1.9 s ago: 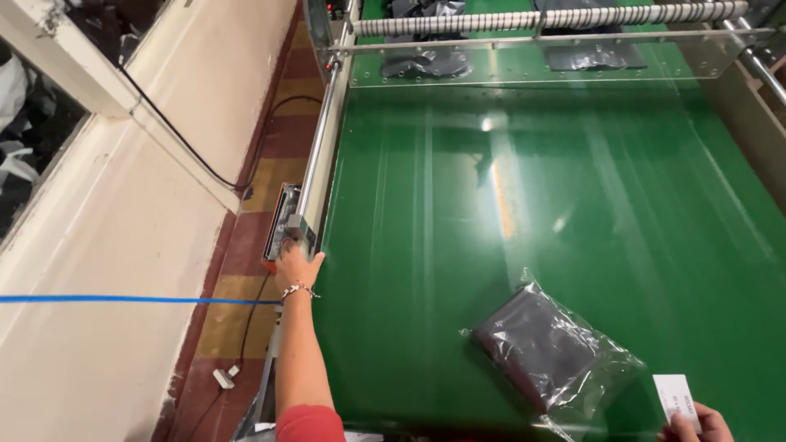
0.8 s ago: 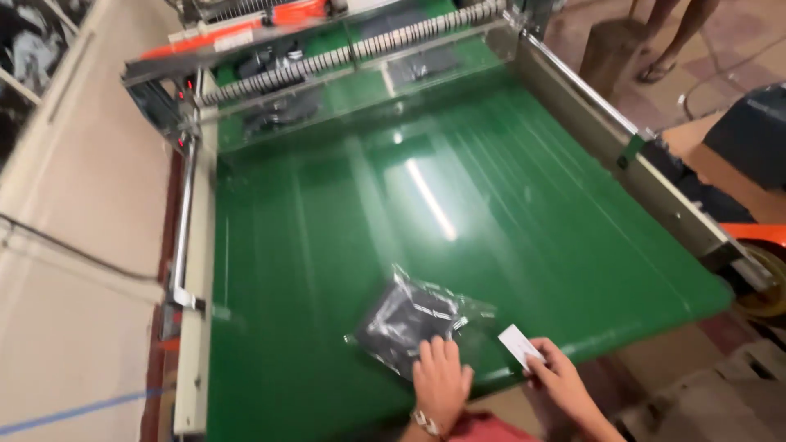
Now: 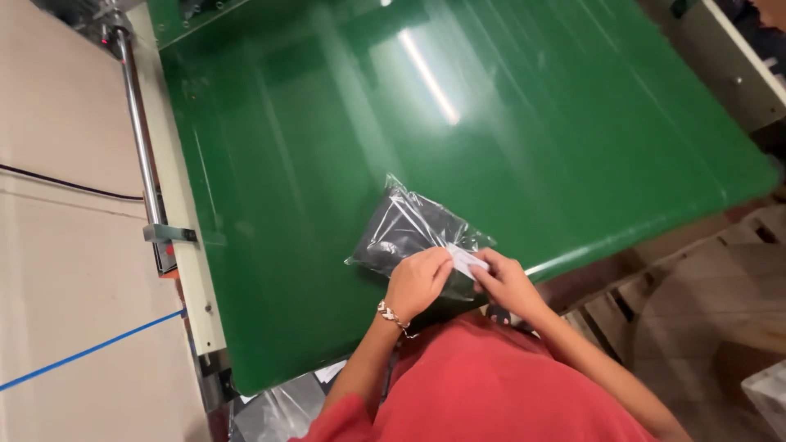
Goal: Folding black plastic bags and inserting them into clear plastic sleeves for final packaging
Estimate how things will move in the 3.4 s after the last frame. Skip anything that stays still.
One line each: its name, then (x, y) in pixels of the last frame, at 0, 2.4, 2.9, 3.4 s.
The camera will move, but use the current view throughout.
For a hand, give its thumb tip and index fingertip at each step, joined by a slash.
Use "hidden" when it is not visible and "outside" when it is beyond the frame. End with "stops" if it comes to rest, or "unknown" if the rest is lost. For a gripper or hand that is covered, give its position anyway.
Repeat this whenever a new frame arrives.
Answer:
left hand: (454, 263)/(449, 265) outside outside outside
right hand: (471, 271)/(469, 270) outside (690, 232)/(689, 220) (464, 390)/(461, 382)

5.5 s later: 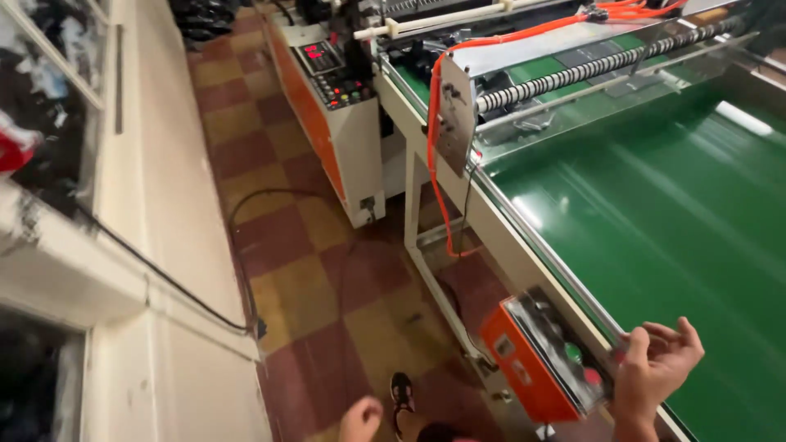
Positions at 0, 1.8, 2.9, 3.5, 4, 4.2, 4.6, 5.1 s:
bunch of crumpled black plastic bags: (473, 92) (476, 50) (461, 18) (470, 4) (466, 10) (472, 19) (469, 15) outside
left hand: (373, 414)/(382, 411) (501, 88)/(509, 83) (487, 4)/(485, 0) outside (457, 30)/(468, 23) (454, 74)/(470, 60) (469, 18)/(473, 10) outside
right hand: (645, 332)/(680, 321) (475, 42)/(482, 35) outside outside outside outside outside outside

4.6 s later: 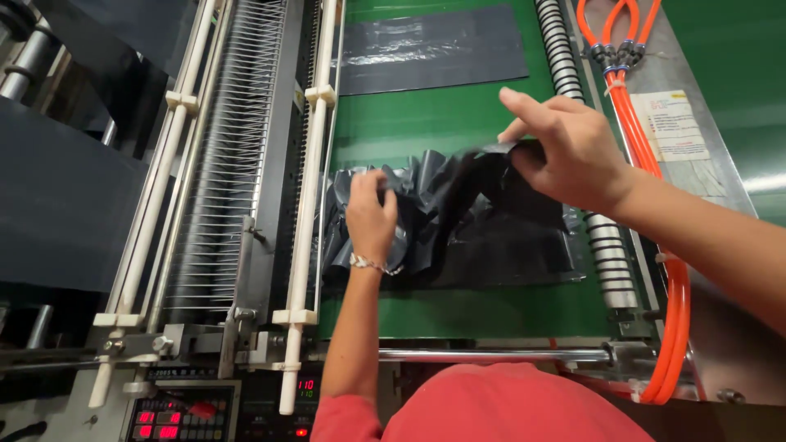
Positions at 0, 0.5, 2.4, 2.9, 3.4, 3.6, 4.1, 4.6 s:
bunch of crumpled black plastic bags: (427, 209) (421, 209) hidden (467, 49) (497, 48) (481, 137) (451, 193) (447, 194)
left hand: (391, 195)/(388, 184) (417, 149)/(418, 137) (368, 227)/(319, 216) (362, 185)/(359, 189) (296, 149)/(301, 150) (384, 208)/(391, 203) (380, 239)/(382, 243) (366, 249)/(365, 253)
right hand: (520, 142)/(506, 101) (438, 153)/(433, 156) unknown

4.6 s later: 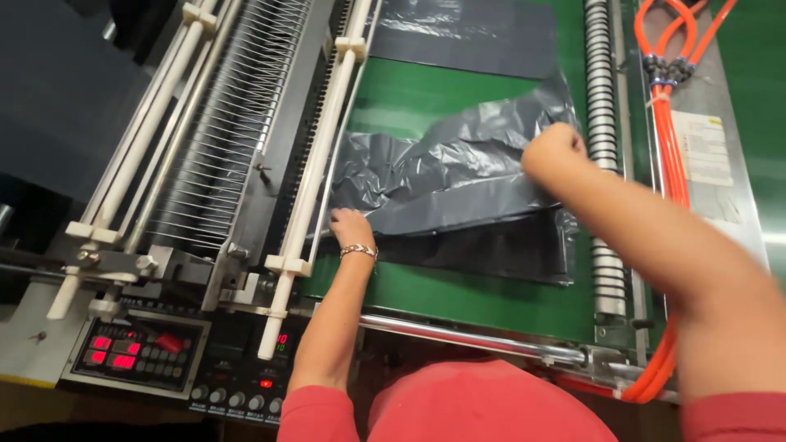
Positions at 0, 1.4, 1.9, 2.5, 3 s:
bunch of crumpled black plastic bags: (448, 178) (445, 202) (449, 205) (429, 187) (452, 202)
left hand: (355, 217)/(353, 222) (427, 200)/(406, 171) (395, 192)/(367, 167) (365, 193)/(336, 183) (371, 190)/(348, 186)
right hand: (550, 168)/(546, 166) (499, 198)/(520, 179) (481, 176)/(500, 159) (497, 192)/(518, 200) (464, 225)/(486, 206)

